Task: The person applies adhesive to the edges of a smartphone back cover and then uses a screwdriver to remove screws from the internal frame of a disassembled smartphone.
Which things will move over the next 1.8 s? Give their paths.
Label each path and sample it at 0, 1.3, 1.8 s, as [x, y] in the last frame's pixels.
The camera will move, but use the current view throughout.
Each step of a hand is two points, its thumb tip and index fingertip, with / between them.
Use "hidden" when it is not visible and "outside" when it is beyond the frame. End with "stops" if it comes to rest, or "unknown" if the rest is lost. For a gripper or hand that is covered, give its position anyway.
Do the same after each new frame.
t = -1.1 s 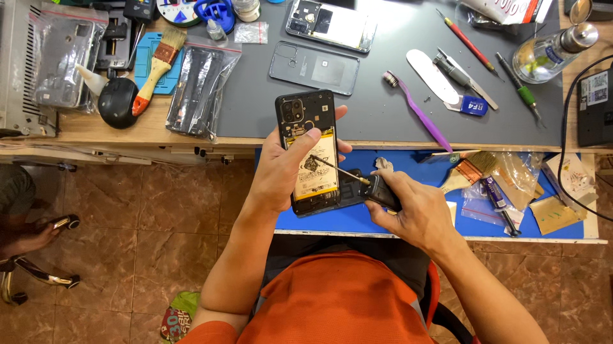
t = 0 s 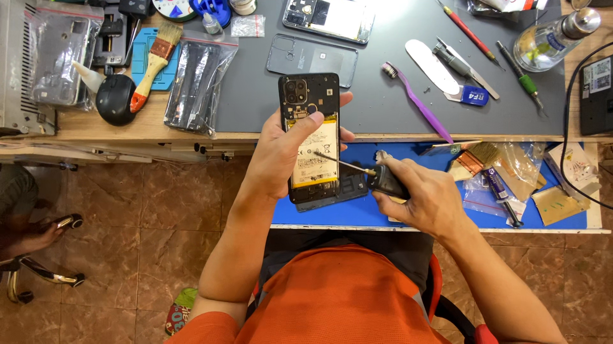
black smartphone with exposed battery: [311, 137] [283, 114] [286, 125]
black electric rotary tool with metal shaft: [385, 179] [361, 189] [382, 188]
left hand: [324, 112]/[332, 98] [283, 96]/[287, 62] [290, 95]/[310, 76]
right hand: [372, 194]/[378, 164] [354, 204]/[362, 174] [375, 200]/[383, 171]

